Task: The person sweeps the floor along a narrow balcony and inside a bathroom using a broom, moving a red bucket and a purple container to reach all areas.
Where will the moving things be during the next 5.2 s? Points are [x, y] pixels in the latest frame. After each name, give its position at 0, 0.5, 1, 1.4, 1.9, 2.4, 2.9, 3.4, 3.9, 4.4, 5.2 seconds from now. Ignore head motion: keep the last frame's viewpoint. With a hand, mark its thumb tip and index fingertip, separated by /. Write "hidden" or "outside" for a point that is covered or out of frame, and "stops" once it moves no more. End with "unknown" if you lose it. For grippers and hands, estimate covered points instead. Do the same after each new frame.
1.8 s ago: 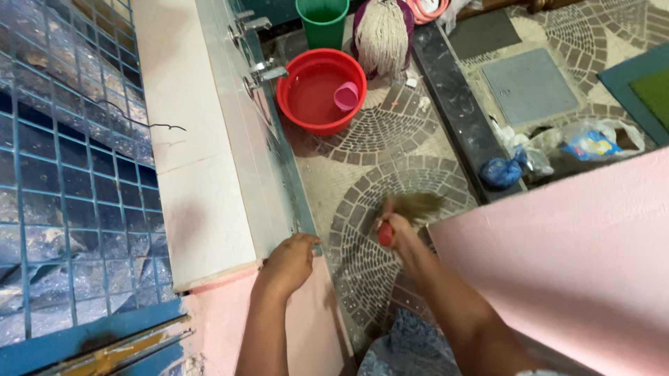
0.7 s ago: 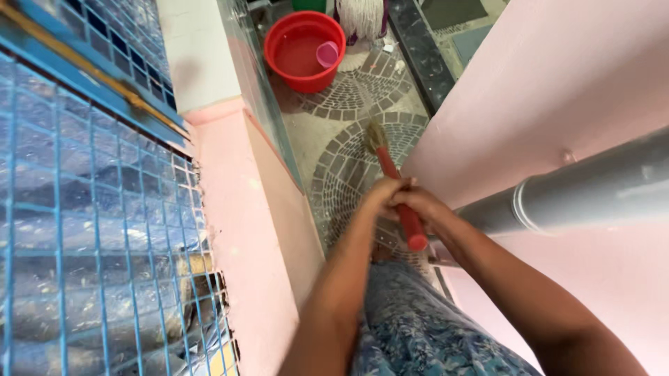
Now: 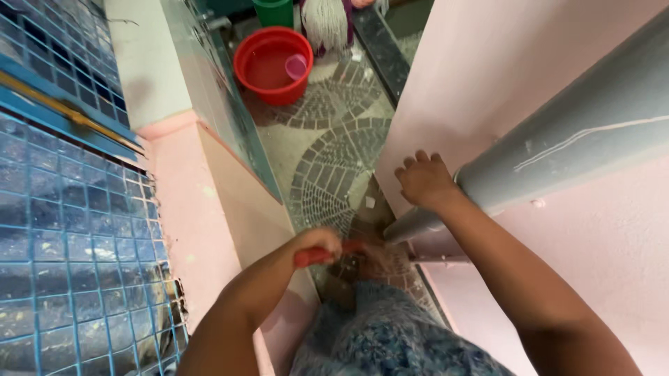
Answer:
grass broom with red handle: [350, 248] [355, 224] [355, 221] [335, 155] [342, 167] [349, 135] [355, 84] [381, 53] [363, 51] [346, 58] [341, 55]
left hand: [331, 245]/[336, 248] [339, 230]/[340, 232] [338, 230]/[338, 229] [335, 191]/[331, 185] [346, 181]/[345, 178] [340, 145]/[341, 146] [351, 99]/[349, 105] [305, 31]/[308, 29] [257, 39]/[258, 37] [255, 22]/[262, 5] [253, 10]/outside
right hand: [403, 192]/[403, 176] [348, 147]/[358, 129] [339, 139]/[349, 121] [355, 141]/[356, 121] [363, 153]/[364, 136] [354, 136]/[358, 136] [347, 90]/[341, 104] [363, 70]/[365, 74] [345, 80]/[354, 77] [336, 77]/[338, 78] [327, 70]/[328, 71]

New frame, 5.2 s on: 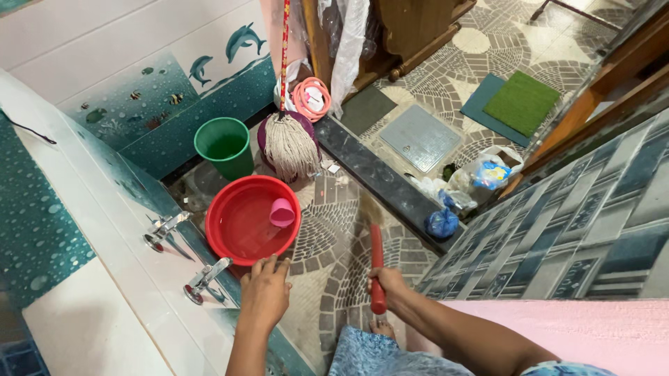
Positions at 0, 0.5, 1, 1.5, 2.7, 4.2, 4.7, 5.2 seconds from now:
grass broom with red handle: [376, 249] [363, 237] [352, 345] [348, 343] [332, 226] [329, 231] [347, 208] [346, 233]
left hand: [290, 286]/[287, 259] [285, 285]/[283, 260] [270, 281]/[274, 266] [268, 281]/[272, 268] [265, 285]/[268, 273] [256, 289]/[260, 272] stops
right hand: [368, 273]/[369, 273] [366, 272]/[368, 262] [390, 349]/[386, 351] [394, 355]/[377, 338] [350, 230]/[350, 235] [349, 248]/[348, 240] [357, 240]/[359, 231] [360, 269]/[361, 264]

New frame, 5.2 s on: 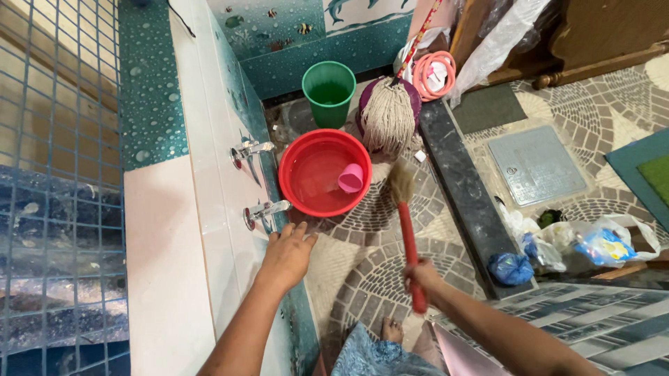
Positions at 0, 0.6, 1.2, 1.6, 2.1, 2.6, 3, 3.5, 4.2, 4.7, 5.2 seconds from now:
grass broom with red handle: [407, 230] [437, 232] [382, 306] [340, 269] [332, 286] [428, 233] [391, 322] [431, 243] [457, 227] [450, 239] [470, 283]
left hand: [302, 248]/[313, 234] [303, 246]/[312, 234] [298, 246]/[308, 233] [301, 244]/[308, 234] [300, 249]/[308, 236] [300, 248]/[308, 239] [299, 244]/[305, 235] [299, 244]/[306, 235] [302, 249]/[315, 236] [354, 273]/[367, 266] [375, 200]/[381, 201]
right hand: [404, 271]/[407, 267] [444, 273]/[445, 263] [419, 323]/[410, 320] [379, 312]/[371, 286] [354, 324]/[355, 310] [435, 283]/[441, 267] [440, 345]/[431, 329] [449, 291]/[453, 270] [467, 270]/[470, 254] [459, 283]/[463, 263] [471, 269]/[473, 273]

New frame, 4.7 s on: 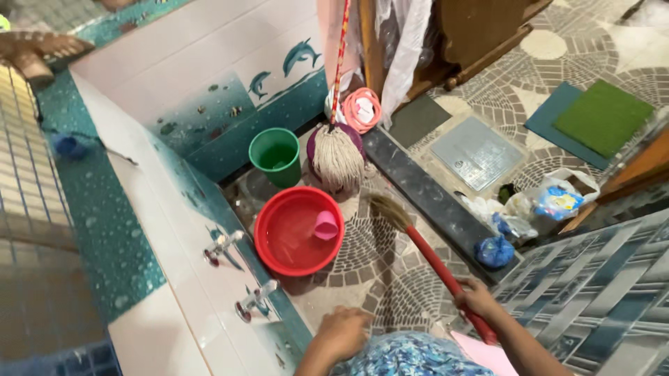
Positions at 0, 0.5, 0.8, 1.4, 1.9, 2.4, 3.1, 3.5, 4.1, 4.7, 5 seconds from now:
grass broom with red handle: [431, 258] [464, 292] [409, 214] [422, 212] [418, 212] [353, 181] [432, 234] [422, 204] [425, 231] [416, 244] [438, 204]
left hand: [359, 331]/[368, 318] [353, 252]/[358, 250] [349, 242]/[359, 242] [323, 247]/[330, 238] [332, 238]/[337, 231] [324, 249]/[335, 238] [350, 223]/[363, 216] [361, 213]/[376, 207] [363, 198]/[380, 198] [349, 209]/[367, 209] [337, 195]/[354, 193]
right hand: [454, 296]/[451, 276] [459, 279]/[462, 282] [398, 224]/[397, 223] [449, 240]/[443, 227] [447, 240]/[437, 224] [382, 200]/[375, 196] [474, 265]/[461, 246] [441, 234]/[438, 228] [464, 292]/[460, 278] [407, 283]/[417, 282] [429, 245]/[440, 237]

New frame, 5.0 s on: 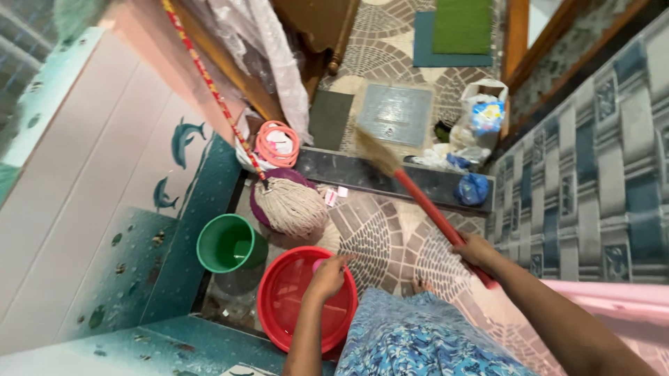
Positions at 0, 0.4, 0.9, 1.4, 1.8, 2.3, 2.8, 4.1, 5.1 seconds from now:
grass broom with red handle: [426, 206] [357, 210] [438, 224] [526, 272] [519, 248] [487, 259] [469, 239] [430, 251] outside
small blue plastic bag: [473, 189] [473, 189] [473, 189] [473, 189] [491, 161] [478, 164] stops
left hand: [340, 271]/[353, 256] [335, 279]/[344, 263] [354, 253]/[367, 241] [386, 241]/[403, 234] [391, 240]/[408, 234] [387, 246]/[402, 240] [368, 245]/[386, 236] [415, 223]/[429, 218] [489, 274]/[489, 287]
right hand: [448, 251]/[448, 233] [375, 244]/[376, 240] [461, 262]/[458, 242] [565, 353]/[569, 317] [530, 318]/[545, 288] [489, 299]/[491, 287] [485, 288]/[489, 263] [457, 290]/[451, 273] outside

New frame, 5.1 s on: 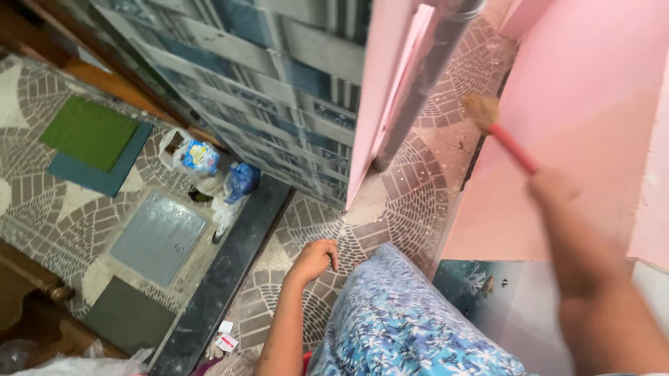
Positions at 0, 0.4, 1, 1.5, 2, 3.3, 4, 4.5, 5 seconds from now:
grass broom with red handle: [510, 146] [398, 268] [540, 133] [470, 218] [524, 128] [379, 247] [354, 248] [336, 218] [328, 235]
left hand: [324, 259]/[334, 264] [326, 253]/[335, 259] [326, 252]/[331, 258] [339, 241]/[344, 247] [342, 227]/[359, 222] [313, 236]/[324, 226] [300, 248]/[310, 238] [282, 270]/[289, 256] [263, 302]/[267, 288]
right hand: [536, 177]/[540, 173] [491, 262]/[466, 248] [550, 172]/[553, 169] [566, 201]/[535, 191] [540, 182]/[541, 166] [423, 253]/[411, 246] [402, 253]/[385, 246] [378, 235]/[363, 223] [391, 225]/[364, 213]

